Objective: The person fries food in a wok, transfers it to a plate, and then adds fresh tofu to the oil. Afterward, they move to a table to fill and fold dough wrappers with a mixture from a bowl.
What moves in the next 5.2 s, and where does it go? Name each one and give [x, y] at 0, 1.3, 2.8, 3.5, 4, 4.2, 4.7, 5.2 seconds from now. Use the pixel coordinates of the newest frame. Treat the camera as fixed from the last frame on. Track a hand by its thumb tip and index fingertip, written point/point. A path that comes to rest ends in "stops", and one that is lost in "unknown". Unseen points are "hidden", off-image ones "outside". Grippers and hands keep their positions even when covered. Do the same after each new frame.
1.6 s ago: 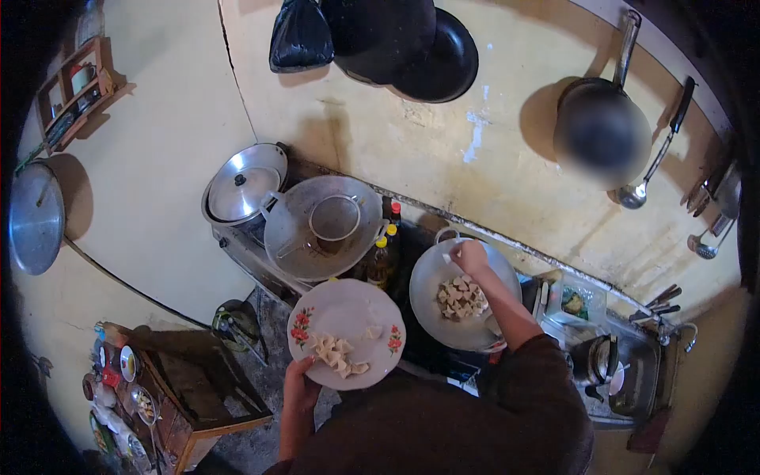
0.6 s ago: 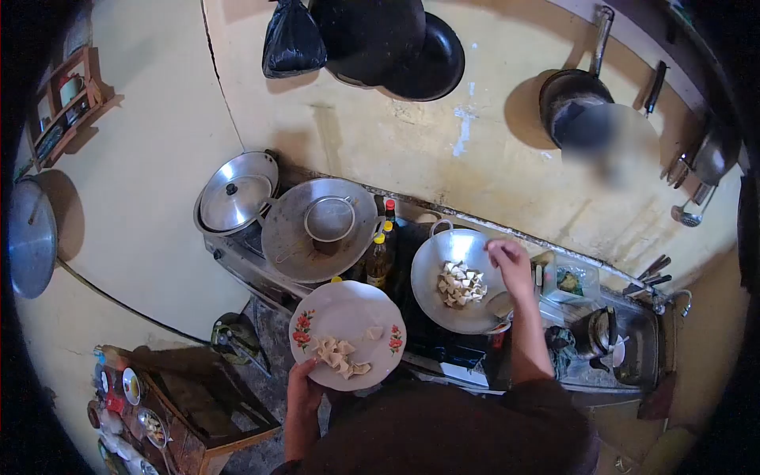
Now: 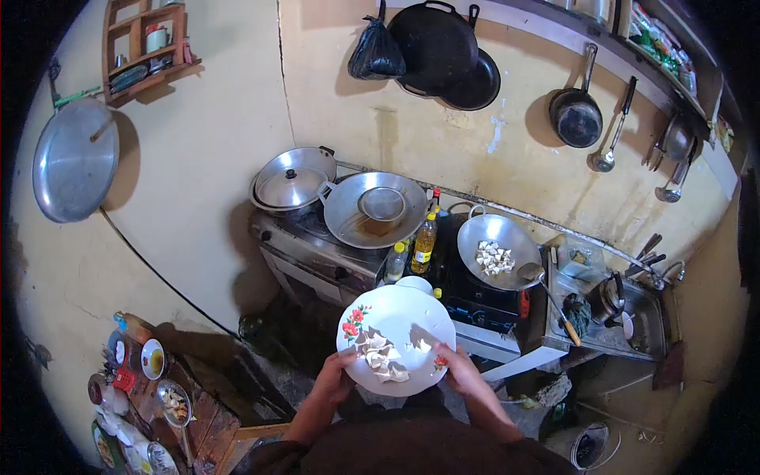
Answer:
white plate with red flowers: [395, 340] [202, 393] [143, 408] stops
left hand: [354, 353]/[364, 345] [149, 464]/[153, 453] [131, 445]/[119, 427] outside unknown
right hand: [437, 343]/[428, 341] outside outside outside outside outside outside outside

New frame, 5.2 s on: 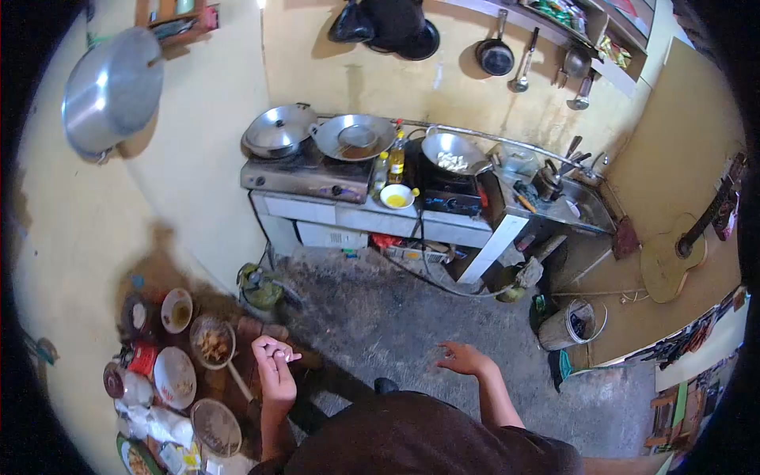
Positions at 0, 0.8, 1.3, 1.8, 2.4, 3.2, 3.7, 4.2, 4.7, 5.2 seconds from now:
metal spatula with wooden handle: [505, 183] [505, 183] [505, 183] [499, 185] [490, 149] [475, 151] [474, 153] [472, 146] [467, 172] [469, 153]
left hand: [279, 350]/[277, 341] [402, 186]/[399, 177] [411, 226]/[409, 229] [402, 296]/[395, 298] [399, 285]/[386, 282] [388, 276]/[383, 276] [391, 275]/[390, 280] [395, 287]/[393, 291] stops
right hand: [436, 365]/[440, 345] [482, 230]/[487, 225] [508, 207]/[513, 206] [523, 205]/[526, 201] [507, 154]/[503, 152] [495, 154]/[489, 151] [495, 160]/[490, 157] [492, 152]/[488, 148] [483, 173]/[480, 176] [489, 154]/[483, 152]

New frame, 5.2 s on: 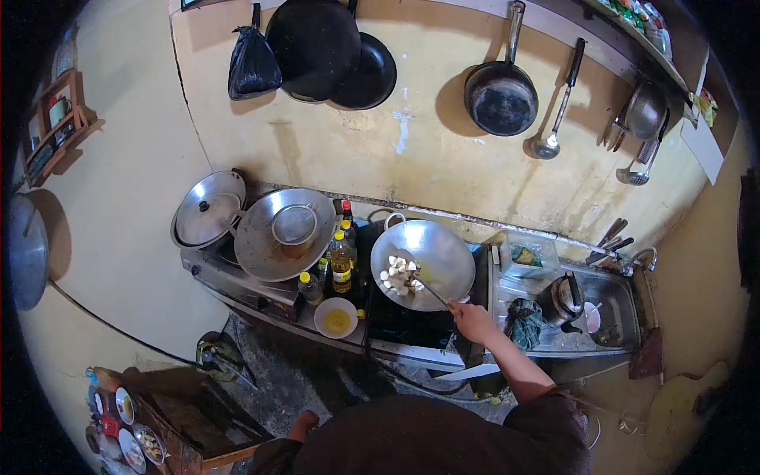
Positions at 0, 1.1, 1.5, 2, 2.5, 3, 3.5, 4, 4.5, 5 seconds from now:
metal spatula with wooden handle: [430, 291] [448, 267] [437, 289] [433, 288] [436, 302] [436, 266] [451, 279] [481, 279] [490, 306] [494, 313]
right hand: [455, 311]/[449, 300] [466, 301]/[462, 291] [452, 308]/[448, 303] [459, 320]/[454, 306] [458, 339]/[455, 324] [471, 300]/[462, 283] [489, 311]/[480, 297] [522, 317]/[514, 307] [530, 348]/[527, 335] [514, 363]/[535, 347]

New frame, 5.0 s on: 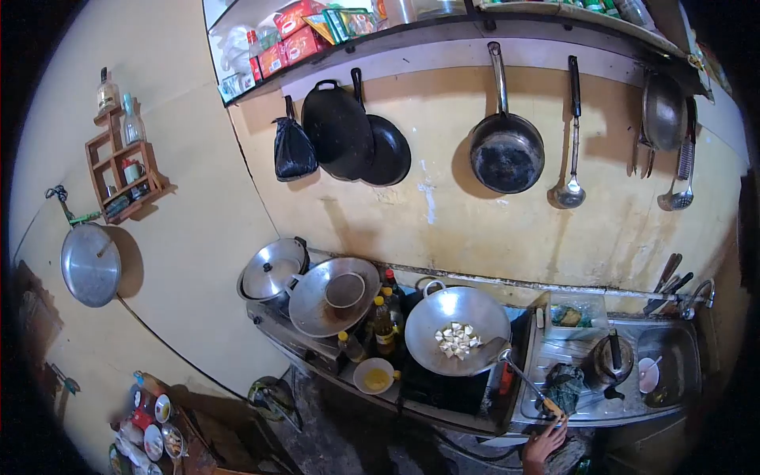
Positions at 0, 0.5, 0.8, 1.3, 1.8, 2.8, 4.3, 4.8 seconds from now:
long-handled mesh strainer with fried pieces: [173, 441] [173, 441] [173, 441] [173, 441] [194, 436] [146, 446] stops
metal spoon: hidden hidden hidden outside outside outside [116, 469] outside
right hand: [538, 434]/[561, 418] outside outside outside outside outside unknown

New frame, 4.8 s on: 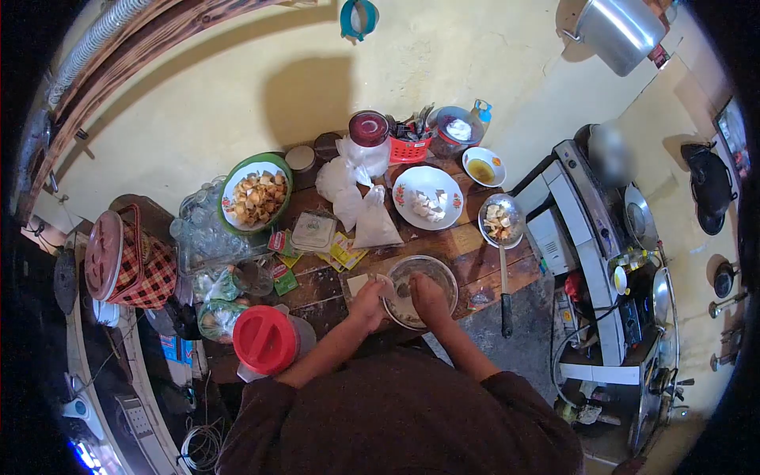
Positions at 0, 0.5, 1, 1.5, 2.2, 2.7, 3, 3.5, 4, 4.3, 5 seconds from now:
metal spoon: [406, 289] [404, 305] [439, 281] [433, 287] [439, 293] [436, 285] [411, 303] [390, 324] hidden hidden hidden
square dough wrapper: [385, 286] [389, 287] [372, 280] [398, 291] [402, 299] [388, 287] [384, 287] [398, 295] [402, 303] [405, 301] [403, 311]
left hand: [379, 280]/[386, 278] [385, 280]/[393, 276] [368, 276]/[376, 273] [388, 296]/[396, 288] [387, 299]/[397, 287] [374, 288]/[380, 276] [369, 286]/[376, 273] [380, 294]/[387, 279] [379, 300]/[385, 277] [383, 309]/[382, 293] [376, 324]/[384, 315]
right hand: [413, 284]/[414, 277] [411, 296]/[410, 291] [474, 273]/[468, 272] [462, 281]/[459, 278] [465, 280]/[462, 282] [455, 282]/[451, 282] [412, 314]/[410, 305] [411, 312]/[411, 302] [416, 311]/[418, 304] [424, 314]/[427, 309] [421, 330]/[420, 323]

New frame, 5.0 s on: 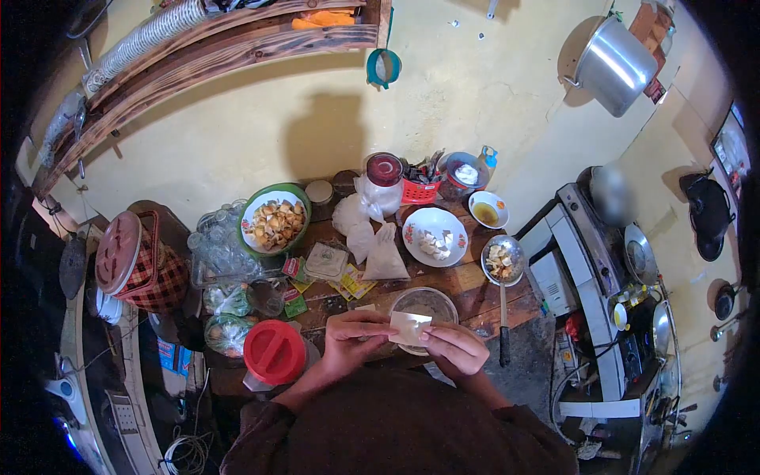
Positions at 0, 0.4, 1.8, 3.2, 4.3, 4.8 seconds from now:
square dough wrapper: [410, 329] [407, 332] [405, 329] [399, 313] [455, 242] hidden
left hand: [386, 337]/[393, 328] [383, 341]/[390, 330] [390, 340]/[394, 331] [394, 316]/[387, 294] [372, 312]/[364, 294] [363, 320]/[359, 306]
right hand: [425, 344]/[425, 336] [424, 346]/[422, 336] [418, 337]/[441, 333] [405, 312]/[419, 302] [458, 247]/[464, 240] [415, 331]/[410, 322]

